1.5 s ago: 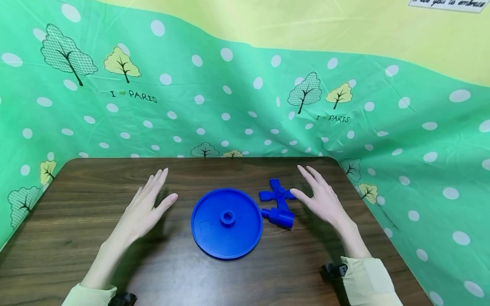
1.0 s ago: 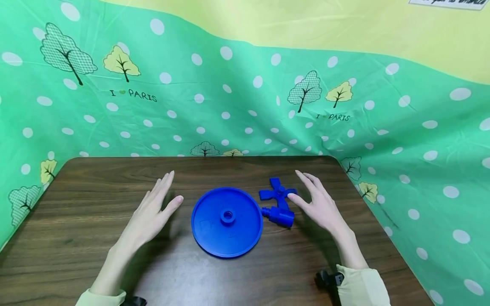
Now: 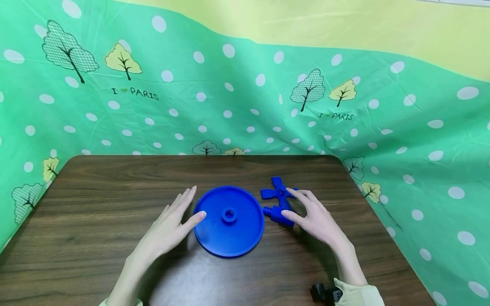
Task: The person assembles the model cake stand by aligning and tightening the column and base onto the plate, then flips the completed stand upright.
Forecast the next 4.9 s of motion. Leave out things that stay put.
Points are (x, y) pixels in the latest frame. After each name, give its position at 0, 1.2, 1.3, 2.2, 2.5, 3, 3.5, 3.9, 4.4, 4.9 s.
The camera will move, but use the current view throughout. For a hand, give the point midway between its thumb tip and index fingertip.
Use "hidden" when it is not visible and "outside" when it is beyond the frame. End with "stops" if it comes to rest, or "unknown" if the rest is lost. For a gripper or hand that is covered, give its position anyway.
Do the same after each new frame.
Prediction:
blue threaded column: (279, 215) (281, 215) (280, 214) (280, 213) (280, 213) (278, 208) (274, 204) (266, 200) (252, 198) (243, 203)
right hand: (292, 201) (288, 215) (288, 215) (288, 215) (287, 214) (285, 209) (280, 205) (272, 201) (257, 199) (249, 199)

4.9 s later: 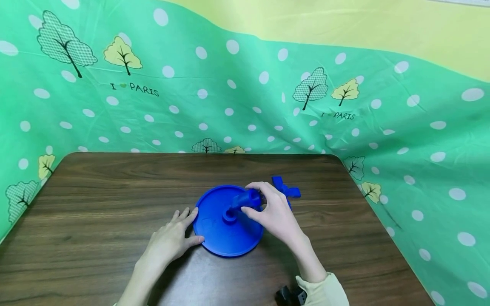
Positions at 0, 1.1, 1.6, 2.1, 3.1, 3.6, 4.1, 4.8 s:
blue threaded column: (245, 202) (238, 207) (234, 207) stops
right hand: (251, 199) (242, 203) (237, 202) (235, 201) (238, 197) stops

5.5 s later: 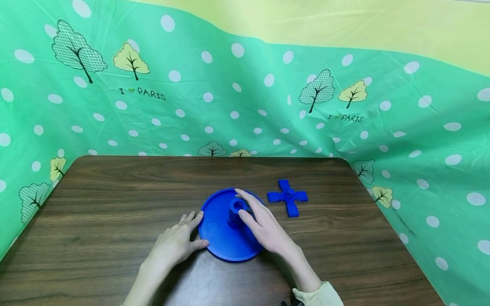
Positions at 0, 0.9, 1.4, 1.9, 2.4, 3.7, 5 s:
right hand: (244, 201) (243, 203) (243, 202) (243, 204) (243, 203) (262, 196) (302, 201)

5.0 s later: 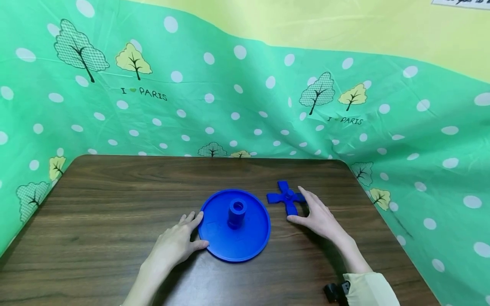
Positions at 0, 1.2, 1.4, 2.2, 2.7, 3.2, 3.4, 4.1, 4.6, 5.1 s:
blue cross-shaped base: (287, 197) (289, 195) (291, 193) (296, 186) (279, 189) (256, 196) (250, 198) (239, 203) stops
right hand: (302, 202) (304, 198) (306, 192) (308, 177) (288, 182) (260, 192) (252, 196) (234, 207) (227, 212) (229, 212)

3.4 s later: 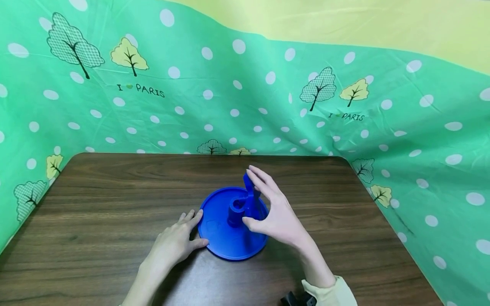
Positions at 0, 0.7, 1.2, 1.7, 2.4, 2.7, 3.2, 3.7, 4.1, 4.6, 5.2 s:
blue cross-shaped base: (250, 198) (238, 203) (236, 202) (237, 201) stops
right hand: (251, 195) (234, 205) (226, 211) (228, 211) (247, 202) (250, 202) (256, 207) (259, 208) (258, 218) (263, 206) (259, 207)

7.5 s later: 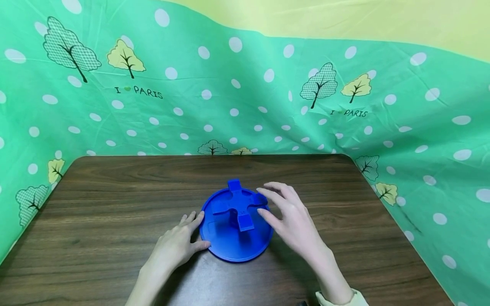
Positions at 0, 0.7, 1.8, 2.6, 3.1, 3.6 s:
right hand: (264, 203) (263, 205) (258, 210) (253, 213) (245, 220) (246, 217)

